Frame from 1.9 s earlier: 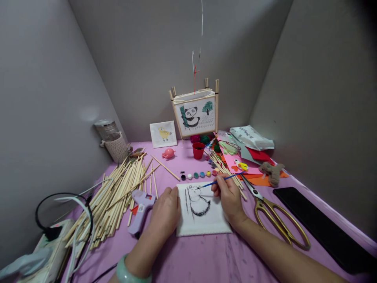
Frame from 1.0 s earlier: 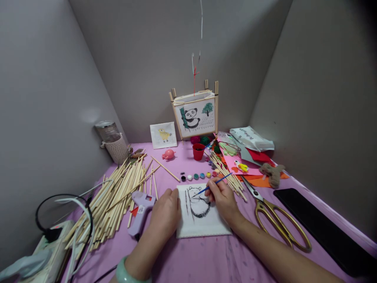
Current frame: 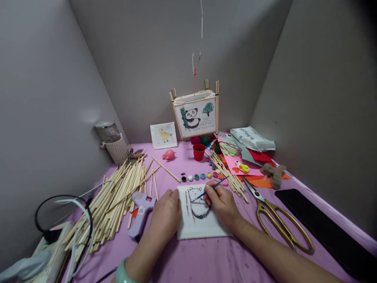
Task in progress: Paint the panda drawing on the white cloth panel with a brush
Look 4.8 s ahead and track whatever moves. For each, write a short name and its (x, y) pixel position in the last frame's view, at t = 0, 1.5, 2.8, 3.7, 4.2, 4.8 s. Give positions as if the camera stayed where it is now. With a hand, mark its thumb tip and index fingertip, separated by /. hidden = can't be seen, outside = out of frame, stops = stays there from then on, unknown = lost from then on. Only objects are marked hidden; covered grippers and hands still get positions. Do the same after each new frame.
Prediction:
thin blue paintbrush: (210, 189) (217, 186) (214, 188) (200, 173) (209, 171) (219, 188)
right hand: (206, 186)/(205, 193) (215, 181)/(213, 189) (209, 186)/(208, 194) (198, 172)/(194, 176) (205, 170)/(203, 174) (216, 185)/(213, 194)

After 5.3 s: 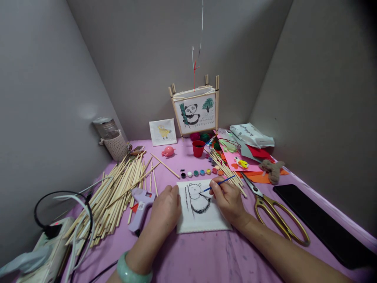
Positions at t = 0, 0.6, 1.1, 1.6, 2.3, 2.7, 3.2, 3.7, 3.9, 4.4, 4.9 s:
thin blue paintbrush: (217, 185) (217, 186) (216, 186) (212, 188) (209, 188) (209, 187) (213, 184) (194, 167) (195, 166) (223, 176) (221, 181)
right hand: (213, 182)/(211, 191) (213, 184)/(212, 193) (211, 186)/(210, 196) (208, 188)/(207, 199) (204, 188)/(203, 197) (204, 187)/(201, 194) (207, 183)/(205, 191) (191, 167)/(188, 171) (191, 165)/(189, 169) (217, 173)/(214, 177) (215, 181)/(212, 185)

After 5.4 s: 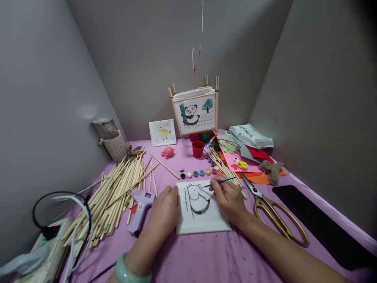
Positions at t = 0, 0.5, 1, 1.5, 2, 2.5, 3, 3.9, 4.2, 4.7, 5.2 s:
thin blue paintbrush: (219, 182) (218, 183) (218, 183) (217, 184) (216, 185) (215, 186) (217, 185) (217, 185) (217, 179) (193, 169) (211, 176)
right hand: (213, 182)/(210, 187) (213, 182)/(211, 188) (212, 183)/(210, 188) (213, 183)/(210, 188) (212, 184)/(210, 191) (211, 185)/(209, 191) (212, 184)/(210, 190) (212, 183)/(211, 192) (211, 178)/(208, 182) (190, 168)/(188, 172) (204, 175)/(203, 179)

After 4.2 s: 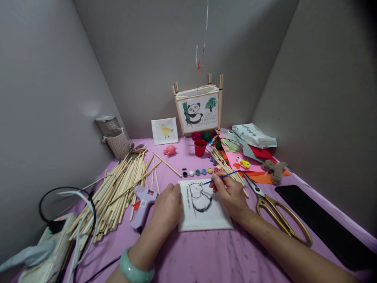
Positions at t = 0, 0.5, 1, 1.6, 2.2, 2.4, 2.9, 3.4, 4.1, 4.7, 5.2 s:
thin blue paintbrush: (220, 178) (196, 167) (214, 175) (211, 183) (212, 182) (213, 182) (214, 182) (216, 182) (215, 182) (211, 184) (210, 184)
right hand: (214, 176)/(211, 181) (193, 166)/(191, 170) (207, 173)/(205, 178) (207, 181)/(205, 186) (208, 180)/(206, 186) (208, 181)/(206, 186) (209, 181)/(207, 188) (212, 180)/(210, 186) (210, 181)/(209, 189) (207, 182)/(205, 189) (206, 182)/(204, 188)

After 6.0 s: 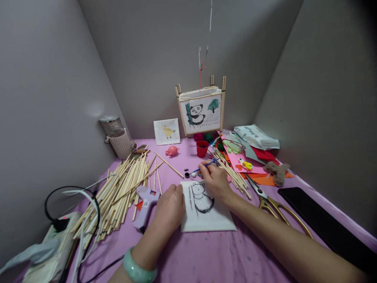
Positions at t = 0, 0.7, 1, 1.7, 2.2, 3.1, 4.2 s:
thin blue paintbrush: (203, 167) (222, 180) (217, 182) (214, 184) (219, 182) (221, 181) (215, 184)
right hand: (201, 165)/(199, 170) (217, 176)/(215, 181) (213, 179)/(211, 184) (210, 181)/(209, 186) (213, 180)/(212, 186) (217, 178)/(215, 184) (211, 183)/(209, 189)

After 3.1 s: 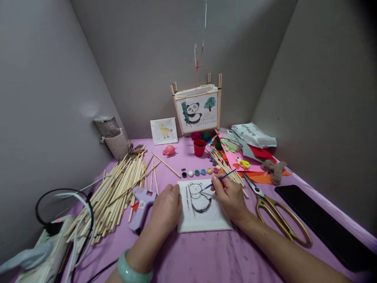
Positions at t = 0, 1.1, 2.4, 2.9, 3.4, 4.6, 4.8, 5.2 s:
thin blue paintbrush: (218, 180) (212, 183) (215, 183) (214, 183) (211, 184) (209, 180) stops
right hand: (214, 178)/(212, 183) (207, 182)/(206, 189) (211, 181)/(209, 189) (210, 182)/(209, 190) (206, 183)/(205, 192) (205, 181)/(202, 185) (205, 180)/(202, 184) (207, 179)/(203, 183)

